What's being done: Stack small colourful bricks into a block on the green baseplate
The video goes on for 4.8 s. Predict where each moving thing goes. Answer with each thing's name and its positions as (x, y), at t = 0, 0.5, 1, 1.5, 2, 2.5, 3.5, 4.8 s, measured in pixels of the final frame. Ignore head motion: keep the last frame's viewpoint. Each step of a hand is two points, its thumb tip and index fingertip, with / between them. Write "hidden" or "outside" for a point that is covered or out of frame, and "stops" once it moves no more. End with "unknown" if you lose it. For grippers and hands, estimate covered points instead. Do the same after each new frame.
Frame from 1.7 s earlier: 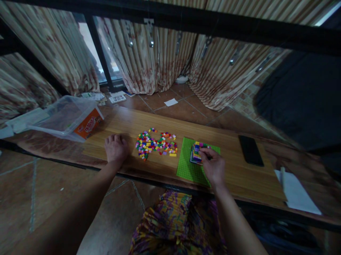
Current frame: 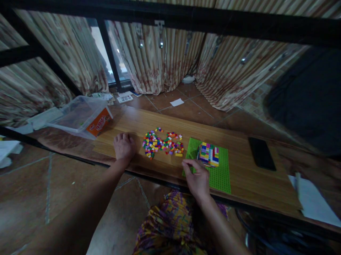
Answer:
small toy brick: hidden hidden (165, 153) (170, 160) (208, 158) (202, 154) (202, 155) hidden
right hand: (185, 163)/(182, 164) (172, 163)/(168, 164) (166, 154)/(165, 153) (171, 160)/(168, 161) (209, 160)/(205, 158) (204, 155)/(201, 155) (206, 156)/(199, 155) (193, 172)/(188, 168)

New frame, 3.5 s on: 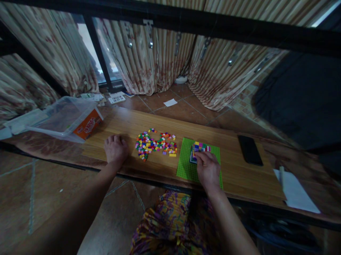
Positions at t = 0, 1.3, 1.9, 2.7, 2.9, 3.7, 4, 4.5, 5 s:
small pink brick: hidden hidden hidden (173, 144) (173, 146) (198, 154) stops
right hand: (198, 156)/(192, 155) (186, 172)/(181, 169) (175, 154)/(170, 153) (174, 145)/(171, 145) (174, 146)/(171, 146) (200, 155)/(197, 155) stops

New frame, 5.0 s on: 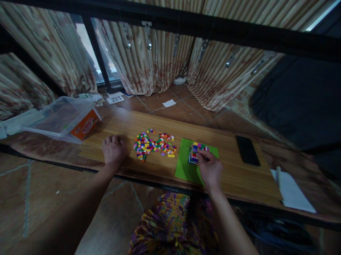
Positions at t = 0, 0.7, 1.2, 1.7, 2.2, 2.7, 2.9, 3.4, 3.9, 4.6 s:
small orange brick: hidden hidden hidden hidden hidden (170, 146) (167, 149) (198, 163) (193, 157) (194, 157)
right hand: (198, 154)/(196, 153) (199, 153)/(199, 151) (180, 163)/(177, 162) (175, 147)/(170, 144) (179, 147)/(173, 146) (173, 147)/(169, 147) (169, 150)/(165, 150) (200, 164)/(197, 164) (195, 159)/(191, 159) (196, 158)/(192, 158)

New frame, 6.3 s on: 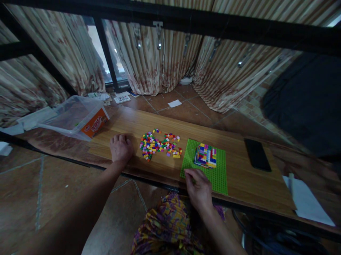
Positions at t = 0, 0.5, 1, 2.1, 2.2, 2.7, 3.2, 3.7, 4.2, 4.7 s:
small red brick: hidden hidden hidden hidden hidden (177, 145) (177, 151) (208, 160) (202, 158) (205, 157)
right hand: (188, 173)/(184, 172) (177, 149)/(171, 149) (176, 148)/(174, 150) (176, 156)/(174, 156) (177, 154)/(175, 155) (178, 144)/(175, 146) (180, 154)/(176, 153) (208, 160)/(207, 161) (202, 158)/(202, 158) (206, 158)/(204, 159)

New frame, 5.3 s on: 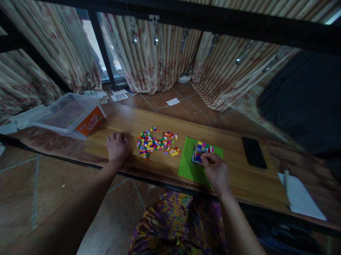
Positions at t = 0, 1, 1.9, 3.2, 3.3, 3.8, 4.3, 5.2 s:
small plastic brick: hidden hidden (155, 149) (198, 158) (197, 158) (198, 158) (198, 158) hidden
right hand: (203, 156)/(201, 158) (196, 159)/(193, 160) (156, 150)/(154, 150) (199, 159)/(195, 158) (199, 159)/(196, 159) (201, 160)/(197, 160) (199, 159)/(195, 161) (178, 170)/(174, 169)

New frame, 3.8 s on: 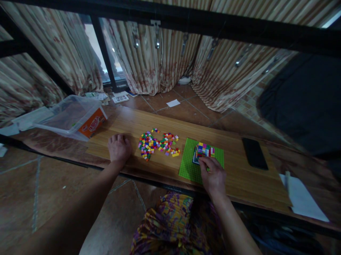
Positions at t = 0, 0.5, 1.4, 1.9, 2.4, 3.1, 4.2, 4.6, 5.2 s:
small green brick: hidden hidden hidden hidden (169, 151) (178, 167) (201, 160) stops
right hand: (202, 161)/(198, 161) (200, 160)/(196, 162) (180, 171)/(175, 170) (165, 149)/(167, 149) (170, 151)/(169, 150) (179, 170)/(176, 168) (203, 161)/(201, 159) (203, 161)/(201, 161) (202, 162)/(199, 161)

